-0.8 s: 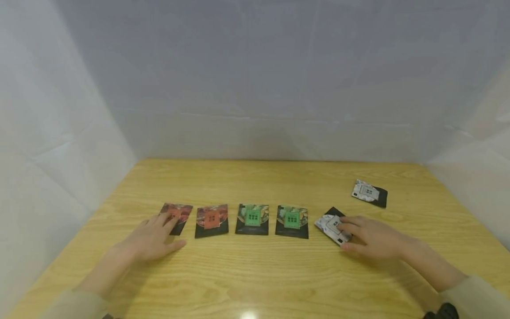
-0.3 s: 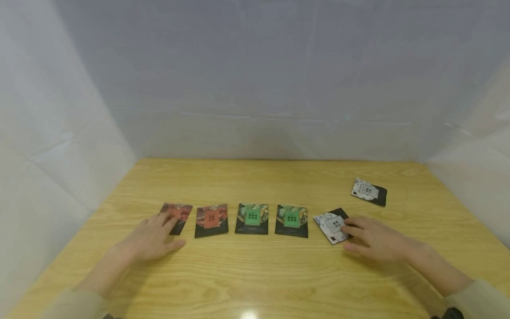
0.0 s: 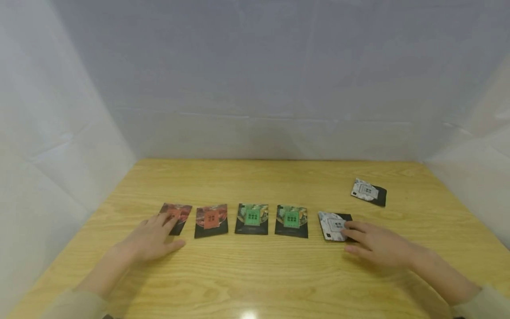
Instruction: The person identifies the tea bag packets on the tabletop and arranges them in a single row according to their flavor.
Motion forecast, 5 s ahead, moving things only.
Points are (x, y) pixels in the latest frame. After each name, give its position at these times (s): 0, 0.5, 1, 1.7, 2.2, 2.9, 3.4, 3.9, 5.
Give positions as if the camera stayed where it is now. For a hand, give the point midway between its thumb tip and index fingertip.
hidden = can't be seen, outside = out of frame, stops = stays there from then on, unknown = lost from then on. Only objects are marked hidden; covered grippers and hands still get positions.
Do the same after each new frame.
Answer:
white and black tea bag packet: (369, 192) (369, 192) (369, 192) (369, 192) (369, 192) (369, 192) (370, 193) (369, 193) (368, 206)
right hand: (334, 237) (333, 234) (332, 233) (331, 234) (324, 235) (346, 207) (368, 191) (363, 192) (359, 213)

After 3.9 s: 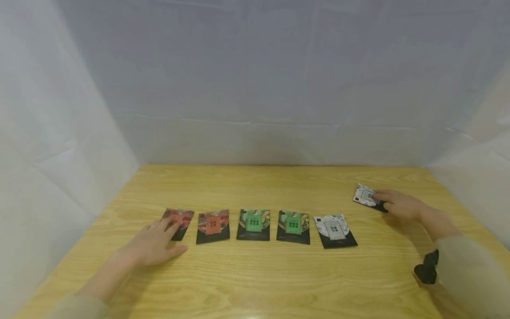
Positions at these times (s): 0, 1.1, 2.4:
white and black tea bag packet: (371, 198) (370, 211) (377, 230)
right hand: (366, 197) (362, 218) (362, 238)

